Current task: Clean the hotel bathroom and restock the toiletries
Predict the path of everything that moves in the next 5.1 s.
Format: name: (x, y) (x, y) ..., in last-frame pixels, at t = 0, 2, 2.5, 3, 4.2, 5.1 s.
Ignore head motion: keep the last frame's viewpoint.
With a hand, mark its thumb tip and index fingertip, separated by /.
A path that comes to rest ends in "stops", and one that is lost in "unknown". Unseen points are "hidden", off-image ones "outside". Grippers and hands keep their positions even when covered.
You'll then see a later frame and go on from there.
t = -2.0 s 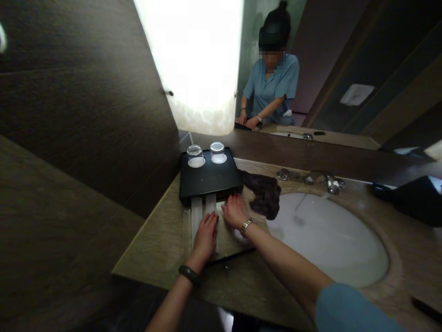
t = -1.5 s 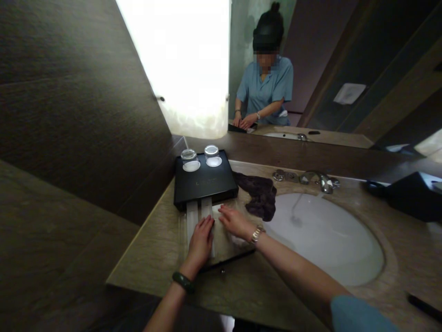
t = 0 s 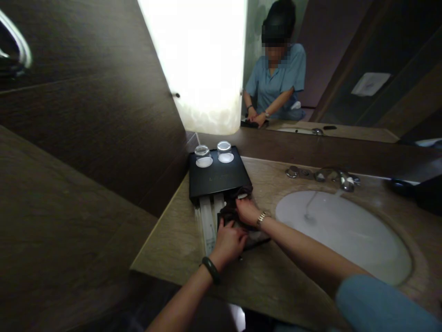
dark cleaning cloth: (235, 205) (199, 184) (257, 176) (266, 215) (254, 225) (285, 224)
slim black toiletry packet: (220, 224) (220, 238) (219, 239) (215, 243) hidden (239, 236)
right hand: (238, 213)/(236, 208) (207, 198)/(198, 193) (258, 175)/(256, 169) (270, 217)/(262, 214) (254, 210)/(253, 210) (295, 221)/(285, 214)

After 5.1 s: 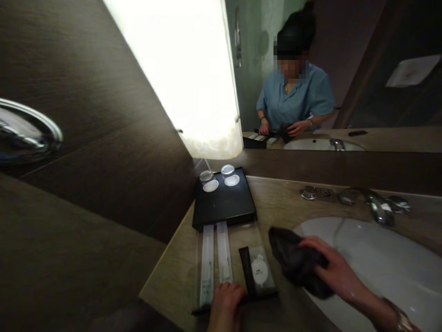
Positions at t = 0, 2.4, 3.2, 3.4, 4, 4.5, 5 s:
dark cleaning cloth: (298, 261) outside stops
clear amenity drawer with black front: (233, 266) (221, 226) stops
round chrome faucet knob: (399, 204) (399, 204) (386, 200) (393, 199) stops
left hand: (234, 315)/(243, 300) (300, 218)/(286, 209) (308, 192)/(307, 192) (310, 195)/(308, 190) outside outside outside
right hand: (308, 261)/(295, 250) outside (393, 203)/(387, 198) (395, 199)/(394, 198) outside outside outside

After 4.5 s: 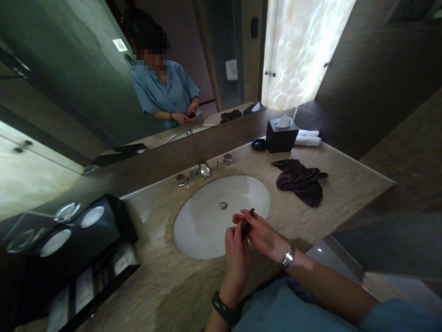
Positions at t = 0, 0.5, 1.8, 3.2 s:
slim black toiletry packet: (247, 225) (237, 226) (254, 193) (260, 187)
left hand: (246, 234)/(243, 222) (230, 236)/(236, 231) (256, 207)/(249, 204) (256, 209)/(250, 202)
right hand: (245, 212)/(243, 213) (242, 212)/(235, 209) (260, 177)/(247, 183) (270, 175)/(254, 180)

